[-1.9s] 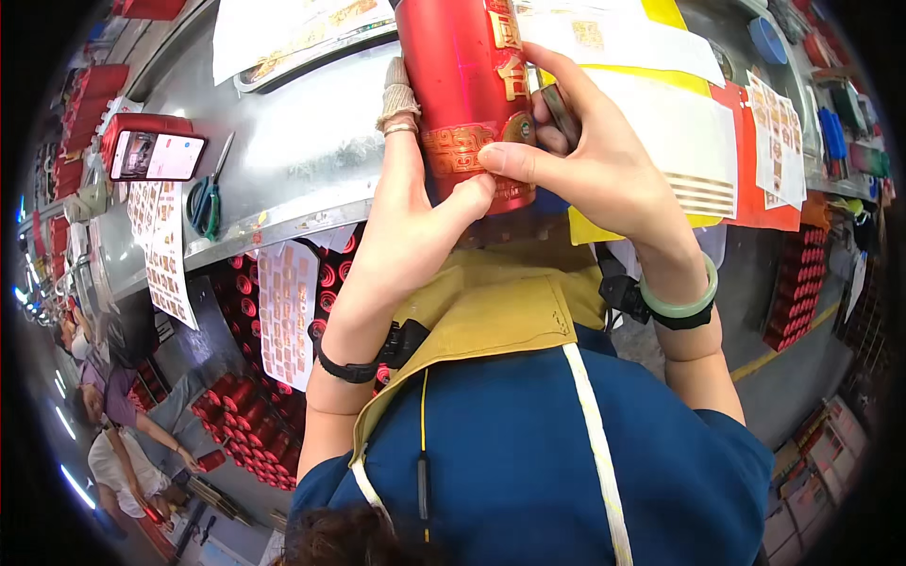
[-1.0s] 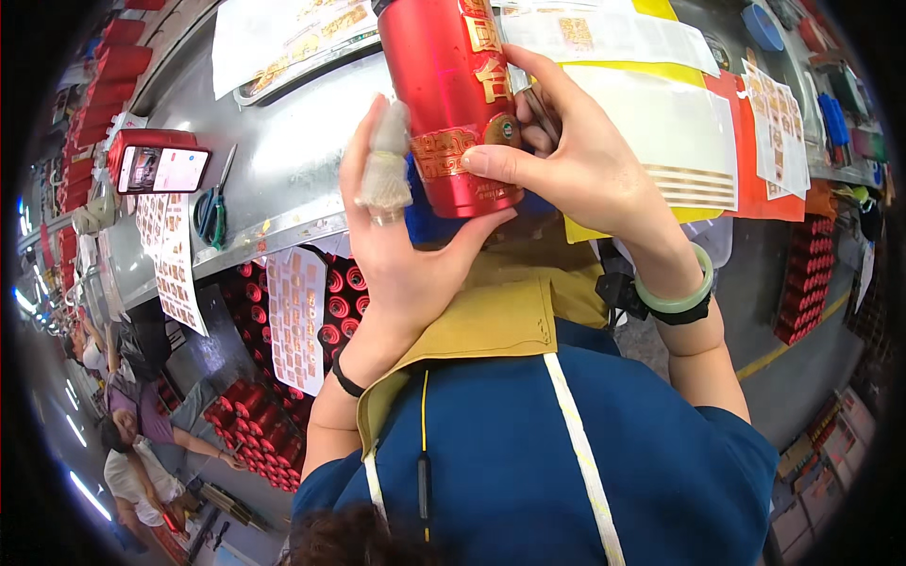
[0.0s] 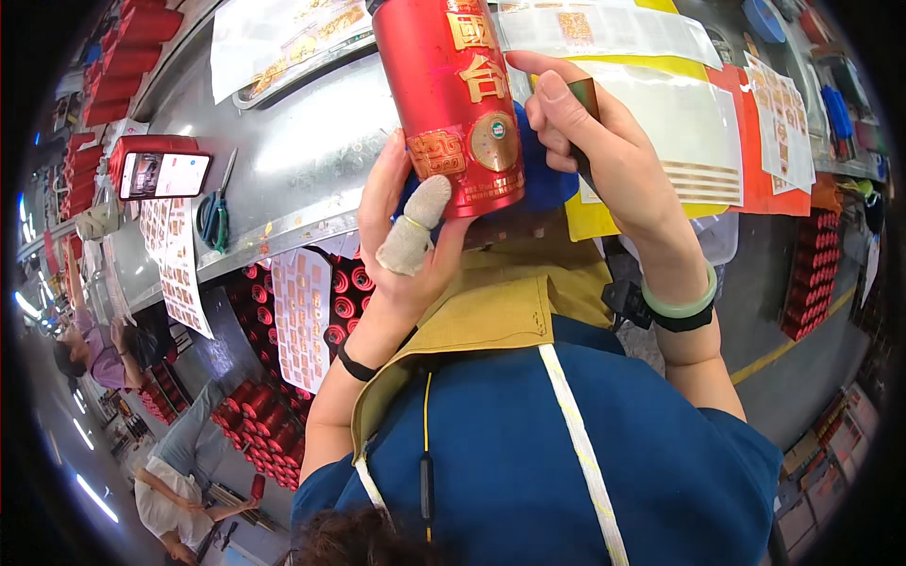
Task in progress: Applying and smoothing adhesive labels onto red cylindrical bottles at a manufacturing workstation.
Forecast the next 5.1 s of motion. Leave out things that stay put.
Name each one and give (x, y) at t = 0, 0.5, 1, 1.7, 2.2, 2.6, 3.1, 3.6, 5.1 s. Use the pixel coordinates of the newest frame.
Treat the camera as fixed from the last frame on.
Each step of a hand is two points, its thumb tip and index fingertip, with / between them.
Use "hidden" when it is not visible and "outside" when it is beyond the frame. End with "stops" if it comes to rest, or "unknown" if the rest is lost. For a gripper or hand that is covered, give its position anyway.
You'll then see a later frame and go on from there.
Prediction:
dark green scraper card: (583, 110) (593, 133) (490, 117) (466, 154) (581, 82) (432, 126) (429, 168) (427, 208) (610, 116)
left hand: (463, 198)/(433, 164) (461, 182)/(470, 158) (462, 192)/(415, 127) (456, 195)/(407, 116) (474, 188)/(491, 131) (485, 195)/(418, 135) (471, 199)/(401, 124) (468, 193)/(385, 115) (471, 199)/(444, 167)
right hand: (546, 75)/(511, 65) (557, 76)/(519, 70) (553, 119)/(522, 103) (523, 180)/(484, 176) (580, 91)/(578, 62) (475, 131)/(440, 95) (480, 157)/(445, 151) (476, 192)/(439, 178) (626, 98)/(635, 59)

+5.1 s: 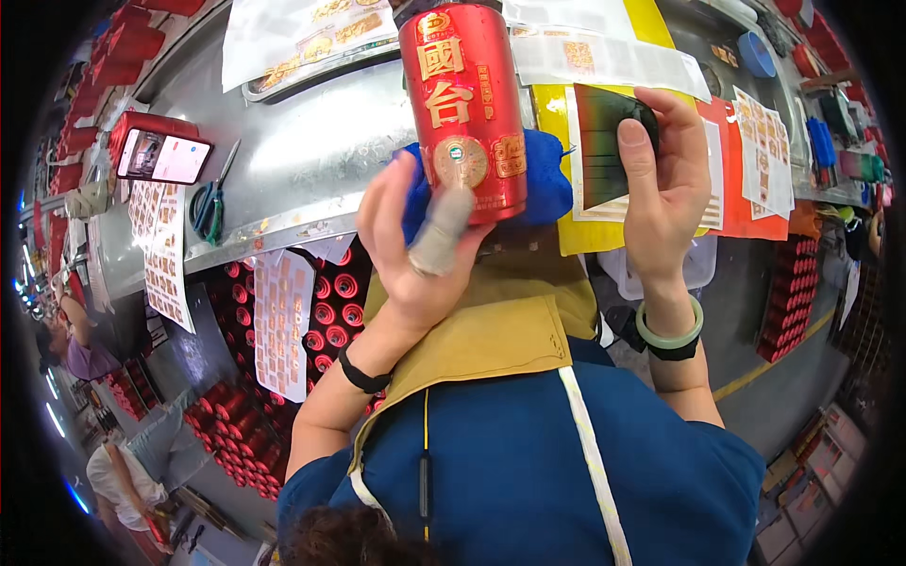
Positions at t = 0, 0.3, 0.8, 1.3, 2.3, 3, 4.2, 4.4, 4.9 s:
dark green scraper card: (609, 141) (560, 150) (613, 153) (603, 155) (575, 188) (587, 191) (588, 199) (586, 177) (486, 140)
left hand: (471, 210)/(456, 175) (461, 209)/(427, 143) (473, 217)/(402, 125) (462, 225)/(400, 114) (469, 231)/(417, 120) (494, 227)/(421, 117) (488, 206)/(515, 187) (493, 204)/(510, 193) (486, 197)/(416, 112)
right hand: (625, 126)/(635, 92) (564, 159)/(554, 122) (623, 156)/(634, 118) (623, 139)/(625, 98) (492, 236)/(540, 121) (516, 230)/(550, 123) (574, 158)/(567, 119) (608, 146)/(582, 112) (545, 165)/(518, 143)

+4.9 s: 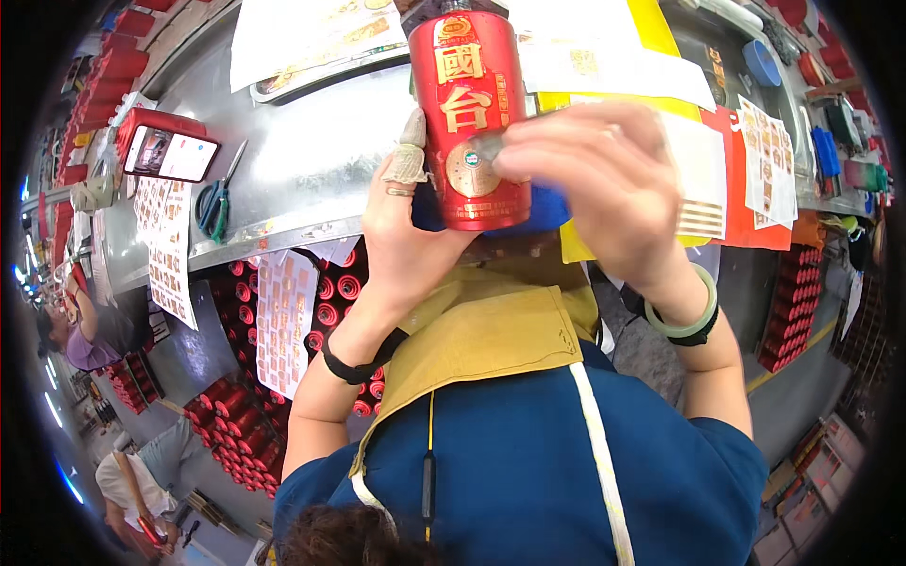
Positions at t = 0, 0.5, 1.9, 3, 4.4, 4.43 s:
dark green scraper card: (490, 147) (554, 80) (597, 178) (549, 210) (556, 199) (559, 196)
left hand: (489, 202)/(422, 117) (475, 207)/(483, 134) (475, 229)/(433, 128) (469, 218)/(469, 186) (456, 206)/(424, 121) (468, 218)/(444, 142)
right hand: (548, 172)/(521, 150) (573, 89)/(553, 58) (547, 172)/(544, 125) (546, 203)/(545, 168) (563, 182)/(561, 152) (566, 180)/(564, 149)

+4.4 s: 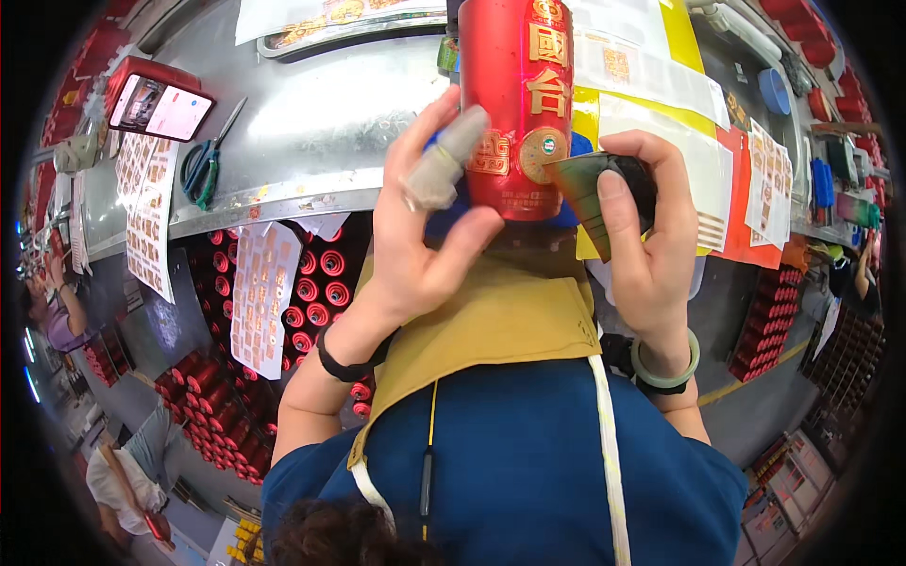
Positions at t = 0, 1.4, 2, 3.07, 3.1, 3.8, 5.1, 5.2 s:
dark green scraper card: (597, 195) (613, 192) (605, 192) (595, 198) (596, 199) (554, 79) (524, 116) (526, 117)
left hand: (497, 205)/(480, 121) (488, 179)/(464, 91) (493, 208)/(459, 112) (506, 201)/(471, 117) (508, 200)/(473, 116) (512, 210)/(468, 88) (494, 196)/(451, 95) (496, 197)/(448, 92)
right hand: (607, 180)/(608, 149) (628, 175)/(627, 141) (620, 172)/(619, 141) (610, 176)/(609, 148) (610, 176)/(609, 148) (572, 107)/(560, 80) (567, 159)/(552, 145) (544, 219)/(525, 211)

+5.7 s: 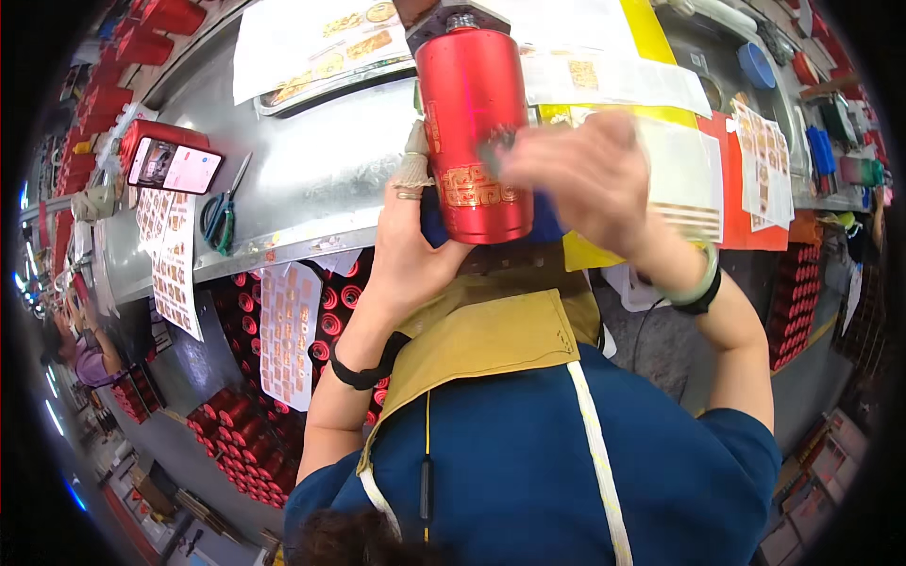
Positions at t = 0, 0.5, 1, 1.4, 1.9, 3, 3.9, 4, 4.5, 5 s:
dark green scraper card: (493, 153) (497, 153) (474, 266) (510, 140) (460, 229) (623, 61) (647, 118) (639, 120) (516, 168) (571, 120)
left hand: (479, 222)/(424, 129) (483, 219)/(425, 128) (486, 216)/(427, 131) (502, 216)/(442, 135) (506, 214)/(431, 130) (469, 228)/(494, 195) (458, 224)/(452, 179) (467, 225)/(467, 166) (474, 219)/(451, 161) (471, 221)/(457, 161)
right hand: (542, 167)/(522, 165) (522, 168)/(505, 159) (517, 207)/(500, 208) (537, 172)/(511, 160) (519, 199)/(489, 195) (614, 68)/(618, 44) (644, 112)/(661, 92) (636, 115)/(653, 92) (559, 183)/(546, 161) (571, 129)/(570, 103)

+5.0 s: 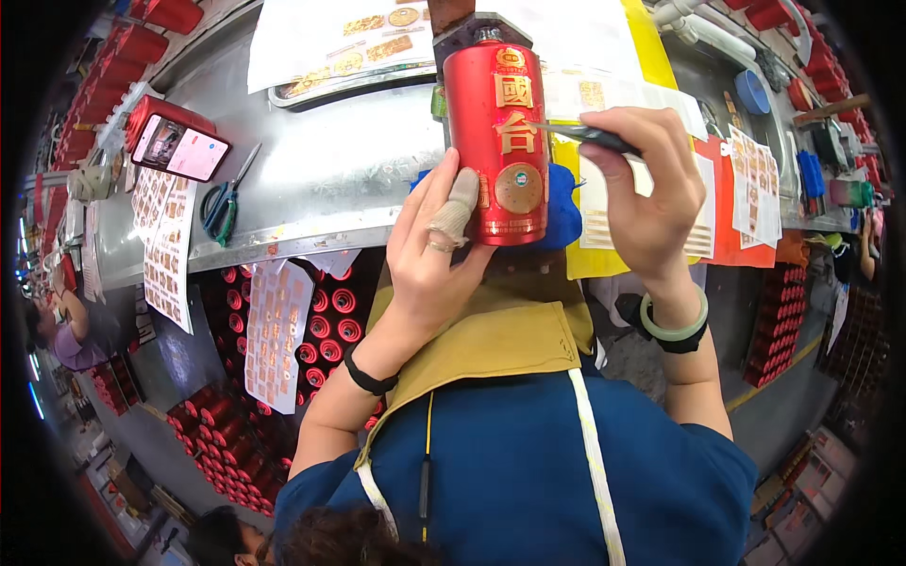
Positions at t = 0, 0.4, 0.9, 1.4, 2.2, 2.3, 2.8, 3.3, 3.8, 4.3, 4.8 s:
dark green scraper card: (589, 136) (470, 270) (593, 134) (533, 197) (595, 157) (627, 149) (608, 162) (522, 175) (670, 183) (651, 212) (645, 240)
thin gold label strip: (597, 211) (597, 211) (597, 211) (597, 211) (597, 211) (597, 211) (597, 211) (597, 211) (597, 211) (617, 212) (581, 233)
left hand: (480, 227)/(478, 166) (479, 226)/(456, 163) (499, 230)/(475, 167) (490, 224)/(469, 169) (500, 237)/(501, 171) (498, 230)/(521, 175) (496, 222)/(524, 188) (477, 231)/(450, 166) (481, 229)/(449, 161) (511, 241)/(454, 144) (472, 239)/(453, 155)
right hand: (587, 144)/(591, 120) (524, 236)/(504, 225) (602, 147)/(597, 122) (556, 233)/(542, 197) (585, 171)/(592, 142) (610, 154)/(623, 129) (602, 169)/(611, 146) (548, 190)/(533, 170) (639, 180)/(651, 160) (625, 211)/(635, 207) (601, 232)/(608, 230)

